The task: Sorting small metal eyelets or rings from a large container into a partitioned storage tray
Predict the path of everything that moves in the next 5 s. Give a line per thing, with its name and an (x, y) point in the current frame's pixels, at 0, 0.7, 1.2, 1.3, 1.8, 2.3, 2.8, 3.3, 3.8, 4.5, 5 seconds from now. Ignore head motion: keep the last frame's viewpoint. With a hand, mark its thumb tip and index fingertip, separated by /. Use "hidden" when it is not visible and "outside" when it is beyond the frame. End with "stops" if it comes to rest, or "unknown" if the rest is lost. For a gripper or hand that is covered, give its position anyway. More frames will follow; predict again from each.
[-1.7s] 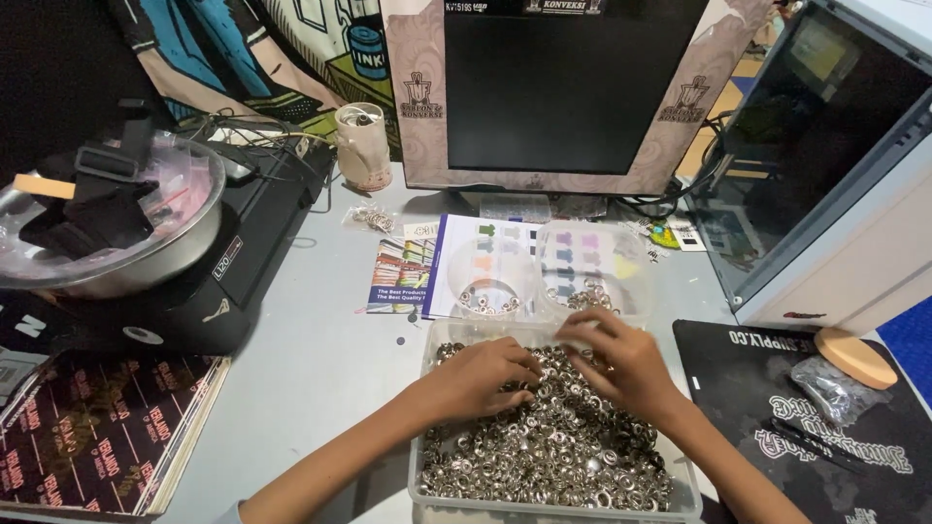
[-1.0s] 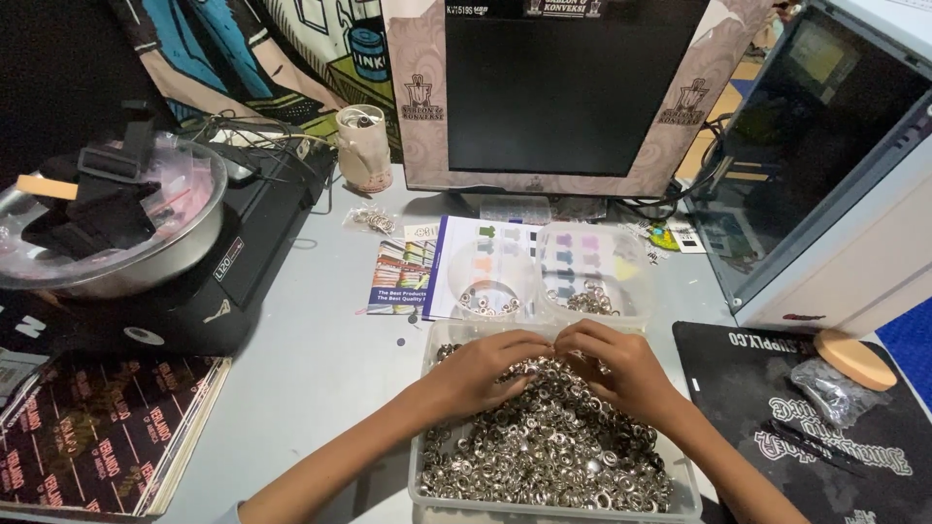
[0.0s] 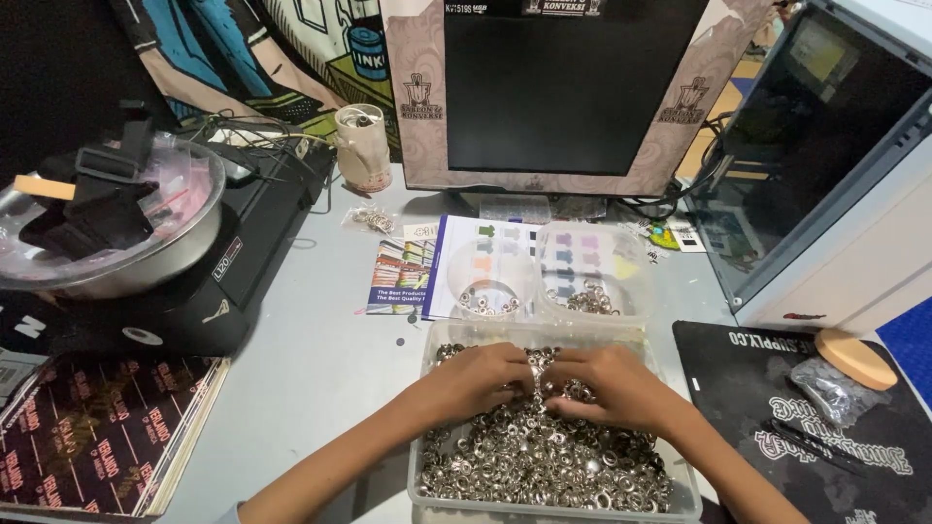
small silver eyelet: hidden (554, 358) (605, 302) (607, 298) hidden hidden hidden hidden hidden hidden hidden
small silver eyelet: hidden hidden hidden hidden (544, 368) (542, 375) (585, 336) hidden hidden hidden hidden
small silver eyelet: hidden hidden hidden hidden hidden hidden hidden hidden hidden (551, 368) (574, 334)
left hand: (510, 398)/(523, 387) (517, 377)/(529, 369) (520, 374)/(531, 364) (521, 373)/(532, 363) (522, 375)/(534, 364) (527, 388)/(537, 375) (528, 403)/(536, 369) (515, 406)/(522, 392) (509, 394)/(519, 388) (505, 395)/(517, 384) (507, 392)/(525, 381)
right hand: (547, 398)/(542, 384) (564, 361)/(555, 355) (619, 309)/(605, 303) (622, 309)/(607, 300) (557, 378)/(544, 366) (554, 387)/(542, 383) (585, 341)/(578, 334) (568, 350)/(569, 348) (551, 413)/(572, 413) (555, 368)/(544, 360) (574, 340)/(570, 332)

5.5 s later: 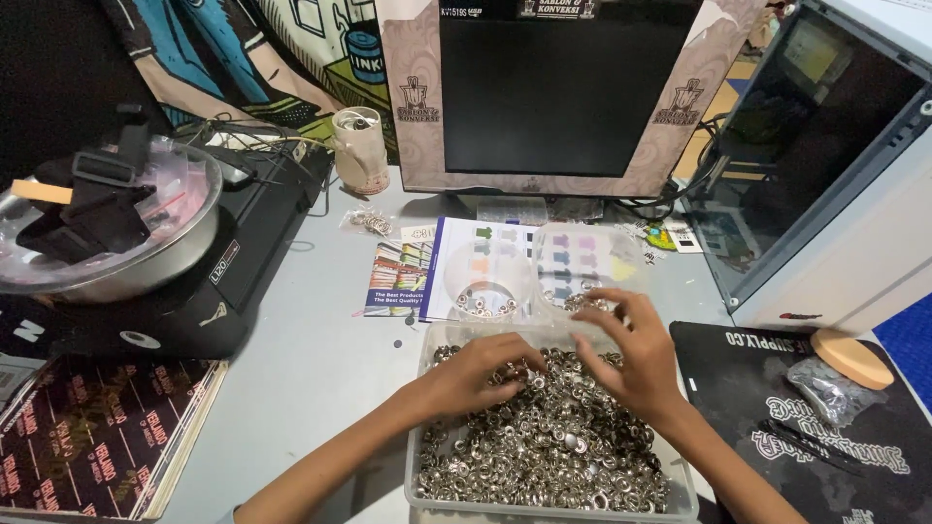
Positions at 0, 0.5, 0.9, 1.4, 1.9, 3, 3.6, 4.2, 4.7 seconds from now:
small silver eyelet: hidden (534, 383) (539, 376) (490, 304) hidden hidden hidden hidden hidden
left hand: (524, 385)/(546, 370) (528, 391)/(536, 375) (530, 389)/(542, 373) (485, 312)/(491, 300) (523, 377)/(534, 361) (526, 399)/(534, 391) (514, 416)/(537, 404) (519, 413)/(519, 406) (518, 409)/(519, 396)
right hand: (578, 333)/(573, 317) (547, 398)/(536, 384) (552, 384)/(542, 381) (541, 420)/(531, 401) (555, 399)/(556, 391) (552, 395)/(541, 388) (561, 401)/(550, 389) (555, 411)/(548, 396) (554, 402)/(540, 389)

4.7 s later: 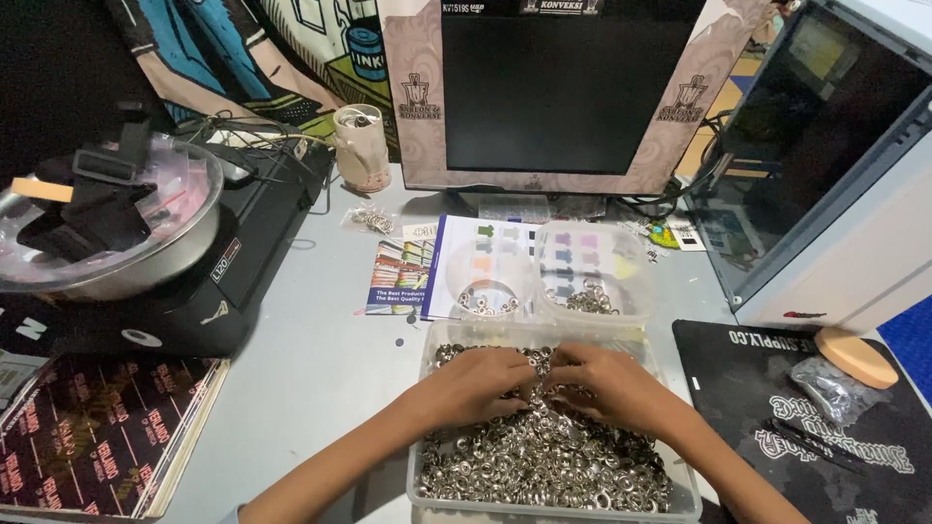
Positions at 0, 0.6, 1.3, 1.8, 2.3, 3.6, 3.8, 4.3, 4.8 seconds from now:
small silver eyelet: hidden (543, 390) (548, 393) (479, 300) hidden hidden hidden hidden hidden
small silver eyelet: hidden hidden hidden hidden hidden (502, 344) (515, 336) (588, 276) hidden
left hand: (521, 408)/(522, 394) (525, 409)/(532, 393) (539, 400)/(539, 387) (479, 294)/(477, 299) (496, 316)/(495, 299) (498, 326)/(503, 317) (509, 339)/(512, 327) (509, 365)/(514, 356) (501, 381)/(502, 369)
right hand: (557, 401)/(543, 387) (565, 413)/(558, 409) (551, 393)/(540, 391) (548, 395)/(543, 373) (550, 457)/(563, 428) (510, 354)/(493, 343) (525, 339)/(507, 333) (595, 285)/(595, 274) (534, 391)/(530, 387)

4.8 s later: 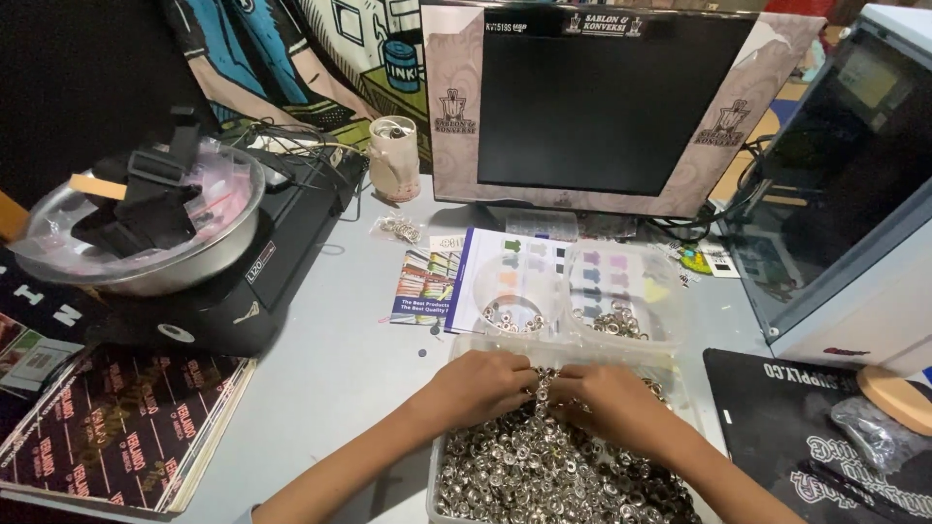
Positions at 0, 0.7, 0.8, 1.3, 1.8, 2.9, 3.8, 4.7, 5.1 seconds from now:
left hand: (524, 400)/(526, 388) (526, 409)/(529, 395) (522, 409)/(535, 385) (517, 417)/(527, 392) (507, 391)/(523, 399) (521, 411)/(523, 400) (521, 403)/(519, 397) (548, 394)/(545, 382) (534, 371)/(529, 373)
right hand: (557, 412)/(553, 408) (559, 391)/(562, 388) (557, 390)/(554, 389) (579, 355)/(577, 350) (558, 416)/(554, 400) (626, 435)/(607, 449) (599, 440)/(598, 444) (561, 397)/(555, 392) (558, 388)/(550, 378)

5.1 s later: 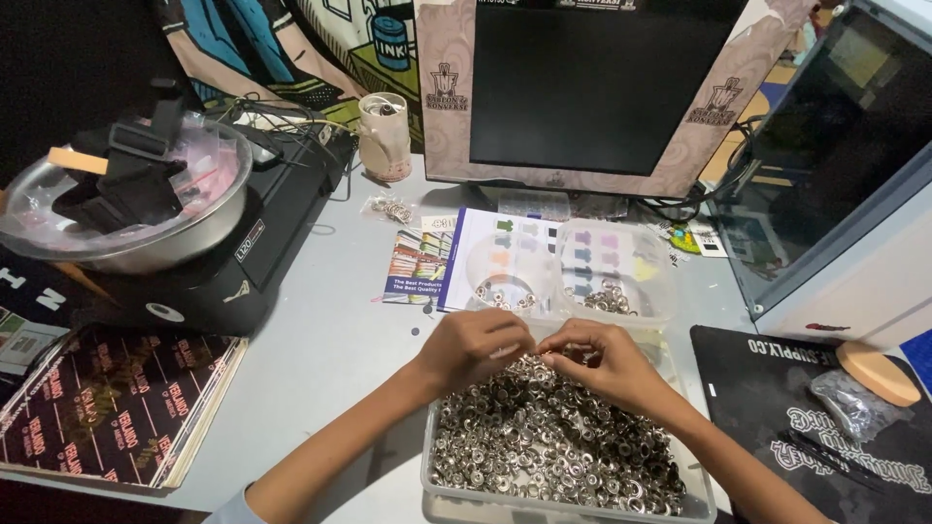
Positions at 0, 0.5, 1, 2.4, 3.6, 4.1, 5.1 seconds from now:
left hand: (525, 348)/(521, 349) (495, 296)/(506, 280) (536, 352)/(539, 341) (491, 292)/(497, 281) (536, 362)/(539, 346) (495, 292)/(501, 265) (522, 333)/(534, 320)
right hand: (549, 364)/(541, 355) (553, 406)/(545, 400) (549, 400)/(547, 399) (566, 385)/(546, 371) (552, 366)/(547, 352) (542, 388)/(532, 372) (603, 384)/(573, 373)

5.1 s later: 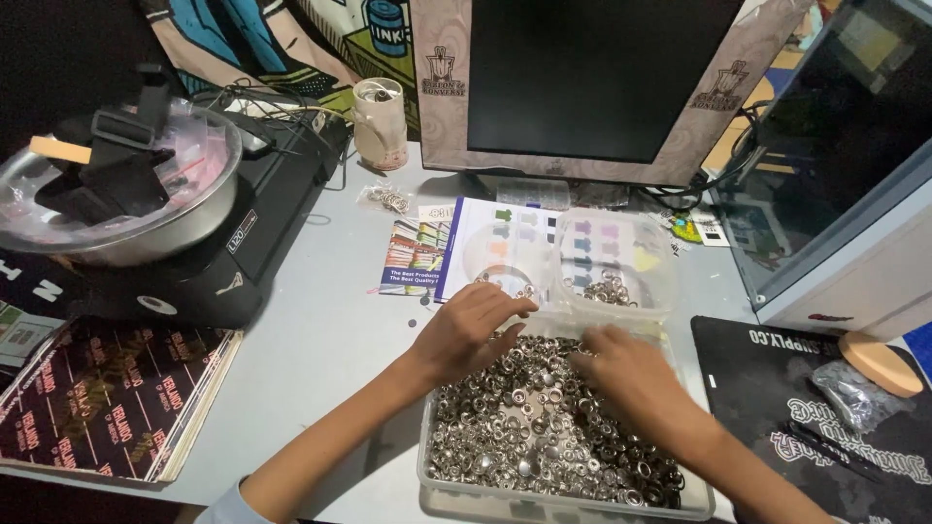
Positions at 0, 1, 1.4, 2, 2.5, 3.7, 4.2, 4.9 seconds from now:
left hand: (522, 325)/(534, 312) (532, 362)/(524, 360) (532, 358)/(524, 360) (531, 358)/(524, 359) (530, 360)/(522, 358) (522, 368)/(529, 357) (529, 366)/(532, 359) (528, 359)/(535, 355)
right hand: (603, 377)/(573, 366) (580, 362)/(558, 338) (625, 301)/(614, 287) (590, 385)/(578, 373) (532, 408)/(530, 410) (545, 370)/(543, 362) (548, 368)/(544, 358) (553, 357)/(536, 359)

